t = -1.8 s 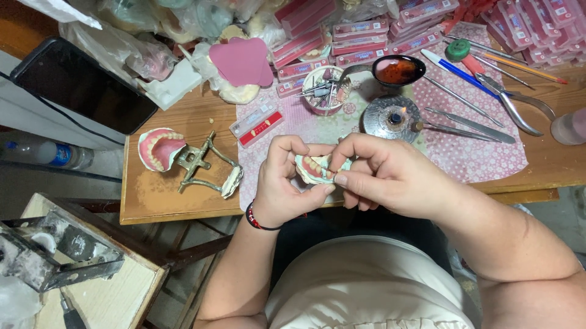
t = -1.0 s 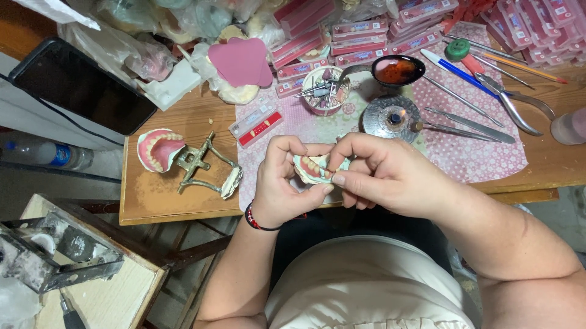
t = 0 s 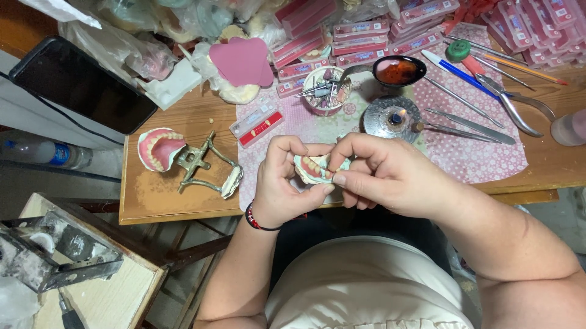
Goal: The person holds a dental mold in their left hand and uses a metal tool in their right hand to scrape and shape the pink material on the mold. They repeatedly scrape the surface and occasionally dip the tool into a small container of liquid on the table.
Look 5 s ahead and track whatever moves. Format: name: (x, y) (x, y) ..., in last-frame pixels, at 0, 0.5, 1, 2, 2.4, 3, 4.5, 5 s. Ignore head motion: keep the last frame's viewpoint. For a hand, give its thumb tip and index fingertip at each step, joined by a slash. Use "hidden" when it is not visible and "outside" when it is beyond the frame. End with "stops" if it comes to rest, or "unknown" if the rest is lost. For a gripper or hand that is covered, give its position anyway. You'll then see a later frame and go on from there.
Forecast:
pale green dental cast with pink wax and teeth: (317, 169) (316, 169) (322, 169) (324, 164) (335, 157) (329, 159) stops
left hand: (335, 189)/(305, 155) (334, 188)/(305, 154) (330, 188)/(302, 154) (325, 190)/(302, 144) (333, 187)/(303, 127) (331, 180)/(307, 147) stops
right hand: (338, 180)/(331, 176) (339, 180)/(331, 175) (340, 185)/(328, 164) (336, 185)/(337, 130) (344, 182)/(357, 127) stops

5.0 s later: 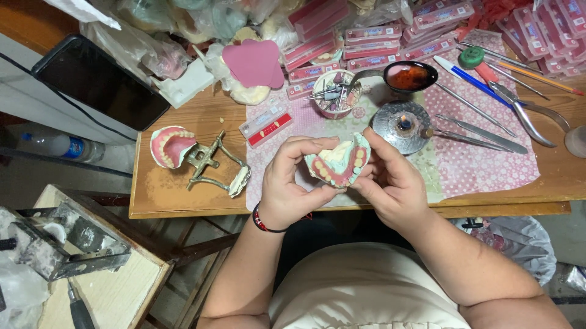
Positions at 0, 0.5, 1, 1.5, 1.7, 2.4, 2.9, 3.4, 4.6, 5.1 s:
pale green dental cast with pink wax and teeth: (338, 163) (340, 164) (341, 163) (328, 145) (330, 145) (334, 124) (339, 129) (343, 133) stops
double-ended metal wax spatula: (472, 140) (472, 140) (472, 140) (476, 140) (483, 136) (482, 93) (488, 96) (474, 123) (436, 162) (459, 152)
left hand: (342, 183)/(318, 151) (338, 180)/(325, 156) (345, 183)/(329, 150) (337, 170)/(311, 138) (339, 169)/(315, 140) (347, 148)/(318, 120) (346, 153)/(323, 128) (350, 153)/(328, 134) stops
right hand: (352, 182)/(369, 133) (354, 181)/(370, 136) (356, 181)/(373, 136) (479, 141)/(483, 145) (502, 143)/(471, 142) (492, 91)/(476, 85) (501, 95)/(487, 91) (482, 121)/(469, 118) (442, 167)/(431, 159) (463, 153)/(453, 147)

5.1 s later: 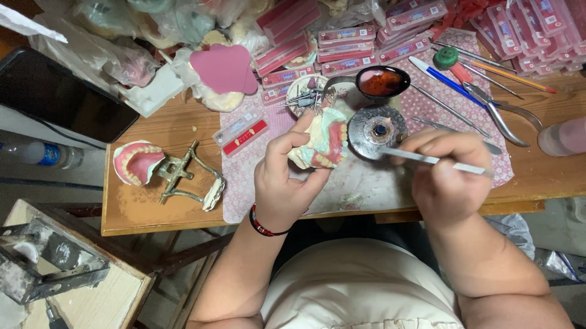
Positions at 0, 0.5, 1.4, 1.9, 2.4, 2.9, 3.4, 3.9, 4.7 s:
double-ended metal wax spatula: (432, 161) (446, 127) (412, 171) (412, 176) (452, 143) (427, 181) (412, 192) (410, 186) (405, 199)
right hand: (437, 159)/(428, 152) (457, 117)/(442, 119) (414, 172)/(401, 164) (412, 179)/(403, 169) (454, 138)/(440, 136) (426, 176)/(413, 174) (408, 194)/(393, 183) (402, 182)/(392, 178) (399, 199)/(386, 186)

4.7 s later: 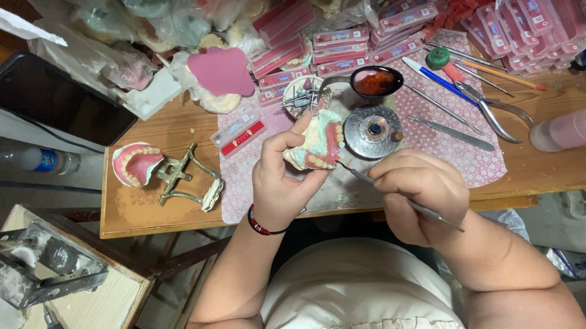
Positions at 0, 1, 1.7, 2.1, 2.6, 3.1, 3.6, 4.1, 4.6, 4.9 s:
double-ended metal wax spatula: (400, 196) (399, 196) (456, 97) (422, 162) (413, 174) (417, 181) (410, 186) (415, 174) (412, 175) (473, 106)
left hand: (323, 163)/(298, 145) (324, 162)/(297, 144) (327, 163)/(298, 144) (332, 170)/(303, 149) stops
right hand: (393, 195)/(381, 184) (391, 197)/(382, 184) (459, 85)/(447, 90) (420, 162)/(408, 156) (401, 172)/(391, 166) (404, 179)/(395, 173) (398, 181)/(386, 174) (405, 170)/(395, 164) (402, 171)/(391, 161) (465, 99)/(462, 90)

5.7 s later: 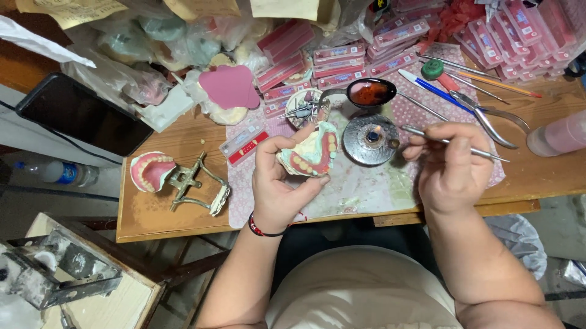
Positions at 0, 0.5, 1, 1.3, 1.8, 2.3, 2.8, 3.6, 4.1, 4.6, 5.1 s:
pale green dental cast with pink wax and teeth: (310, 152) (311, 155) (311, 155) (311, 155) (308, 154) (305, 151) (305, 152) (305, 151) (305, 152) (312, 163) (324, 176)
double-ended metal wax spatula: (455, 144) (442, 170) (435, 173) (430, 171) (442, 170) (367, 213) (366, 213) (369, 216) (416, 206) (390, 169) (387, 169)
left hand: (327, 178)/(294, 149) (326, 183)/(293, 151) (326, 185)/(293, 153) (326, 185)/(291, 153) (326, 182)/(289, 153) (330, 179)/(289, 151) (330, 178)/(289, 151) (330, 178)/(288, 150) (326, 181)/(287, 151) (333, 198)/(296, 153) (339, 210)/(307, 167)
right hand: (461, 137)/(437, 134) (452, 161)/(428, 166) (441, 168)/(420, 170) (435, 161)/(416, 164) (429, 160)/(416, 157) (369, 231)/(352, 212) (366, 234)/(348, 212) (367, 233)/(350, 215) (415, 215)/(399, 198) (350, 194)/(366, 181) (340, 195)/(371, 188)

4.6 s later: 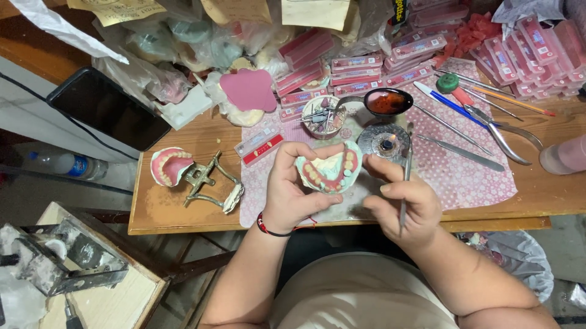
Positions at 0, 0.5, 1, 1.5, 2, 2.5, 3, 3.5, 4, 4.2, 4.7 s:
pale green dental cast with pink wax and teeth: (329, 168) (340, 181) (344, 184) (344, 185) (344, 186) (348, 187) (346, 190) (332, 165) (331, 165) (332, 166) (335, 169)
double-ended metal wax spatula: (407, 178) (403, 178) (407, 180) (409, 181) (409, 181) (407, 178) (415, 186) (461, 124) (460, 120) (452, 136) (416, 176)
left hand: (348, 203)/(314, 157) (355, 215)/(324, 171) (355, 218)/(326, 175) (355, 221)/(326, 173) (356, 219)/(333, 163) (338, 207)/(358, 148) (334, 213)/(360, 152) (347, 194)/(337, 138) (348, 192)/(334, 138) (348, 194)/(332, 138) (349, 200)/(336, 141)
right hand: (365, 200)/(382, 188) (355, 200)/(386, 195) (360, 203)/(393, 196) (361, 206)/(394, 199) (363, 206)/(394, 199) (370, 208)/(394, 198) (396, 202)/(401, 175) (462, 119)/(458, 117) (462, 114)/(456, 115) (464, 125)/(450, 129) (432, 175)/(419, 170)

